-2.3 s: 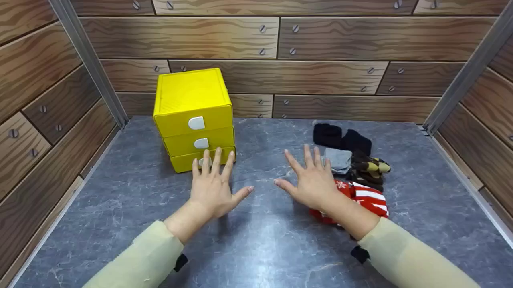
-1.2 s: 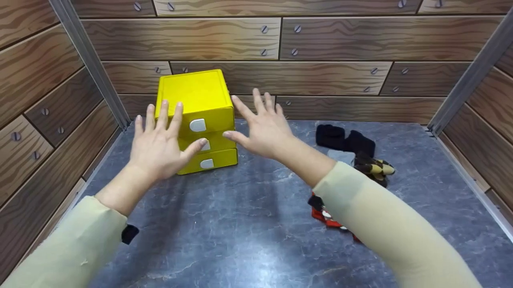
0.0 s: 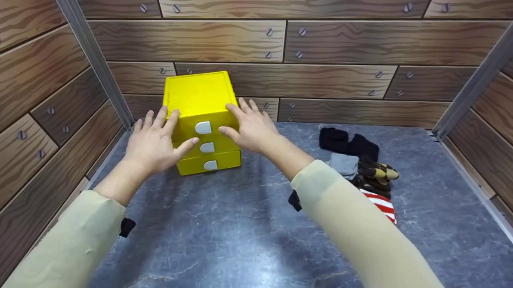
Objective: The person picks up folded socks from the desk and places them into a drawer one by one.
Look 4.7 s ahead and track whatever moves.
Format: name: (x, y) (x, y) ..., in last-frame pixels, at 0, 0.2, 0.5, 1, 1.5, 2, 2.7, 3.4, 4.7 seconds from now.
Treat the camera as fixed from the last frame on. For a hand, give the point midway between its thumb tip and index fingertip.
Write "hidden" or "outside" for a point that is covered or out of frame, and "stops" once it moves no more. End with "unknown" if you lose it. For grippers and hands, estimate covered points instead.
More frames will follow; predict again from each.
yellow three-drawer cabinet: (202, 122) (204, 122) (213, 124) (232, 125) (250, 126) (262, 127) (275, 128) stops
yellow drawer with white handle: (202, 126) (204, 127) (213, 128) (233, 131) (250, 132) (263, 133) (278, 135) stops

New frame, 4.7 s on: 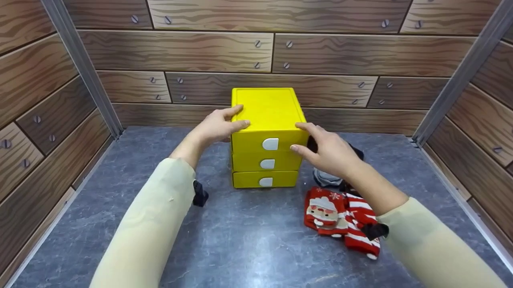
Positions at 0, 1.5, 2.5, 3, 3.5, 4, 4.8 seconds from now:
yellow drawer with white handle: (270, 142) (270, 142) (270, 147) (271, 152) (271, 156) (271, 160) (273, 162)
right hand: (301, 139) (278, 147) (277, 157) (280, 171) (280, 181) (279, 191) (290, 196)

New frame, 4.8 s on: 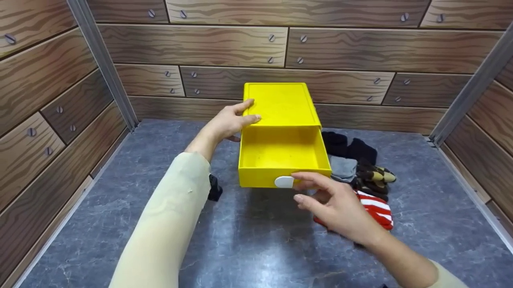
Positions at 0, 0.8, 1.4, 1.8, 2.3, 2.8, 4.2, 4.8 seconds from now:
red and white striped socks: (375, 214) (375, 214) (375, 214) (375, 214) (370, 222) (370, 221) (376, 208) (381, 191)
right hand: (300, 190) (378, 186) (383, 196) (379, 203) (376, 207) (378, 212) (399, 199) (406, 183)

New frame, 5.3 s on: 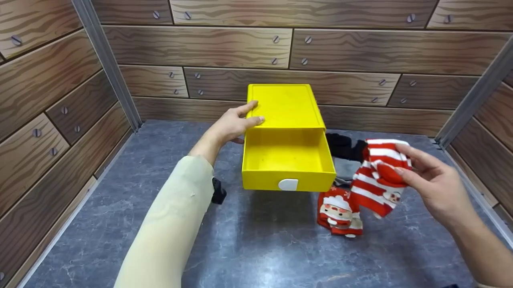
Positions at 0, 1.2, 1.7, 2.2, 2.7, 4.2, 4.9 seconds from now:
red and white striped socks: (381, 177) (315, 131) (283, 131) (268, 141) (268, 147) (264, 153) (264, 154)
right hand: (399, 161) (335, 116) (299, 117) (280, 134) (279, 146) (273, 155) (276, 158)

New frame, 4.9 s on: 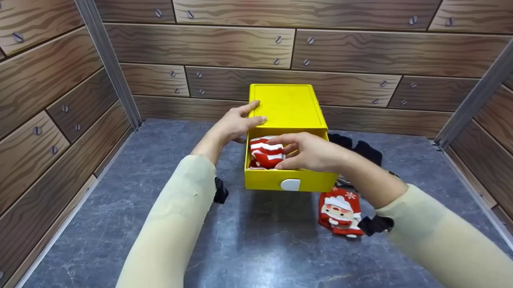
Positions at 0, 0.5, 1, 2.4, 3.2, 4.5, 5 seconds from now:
red Santa face socks: (341, 212) (341, 212) (341, 212) (341, 212) (342, 211) (366, 176) (368, 140)
right hand: (279, 158) (325, 138) (374, 149) (353, 197) (351, 200) (380, 171) (382, 139)

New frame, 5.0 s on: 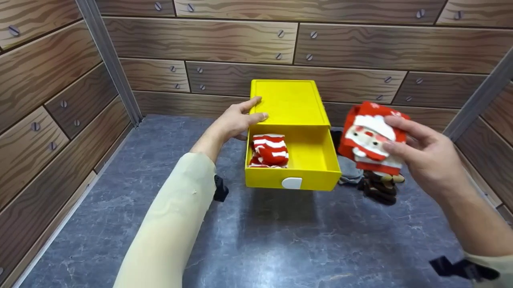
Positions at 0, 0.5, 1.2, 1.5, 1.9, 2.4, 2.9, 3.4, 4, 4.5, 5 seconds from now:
yellow drawer with white handle: (292, 158) (292, 158) (292, 158) (292, 158) (292, 158) (292, 158) (292, 158) (292, 158) (292, 158) (291, 156) (289, 144)
red Santa face socks: (373, 138) (324, 135) (306, 145) (306, 147) (304, 150) stops
right hand: (387, 137) (336, 133) (314, 145) (314, 150) (314, 154) (315, 158) (318, 154) (341, 147) (318, 188) (301, 185) (298, 162)

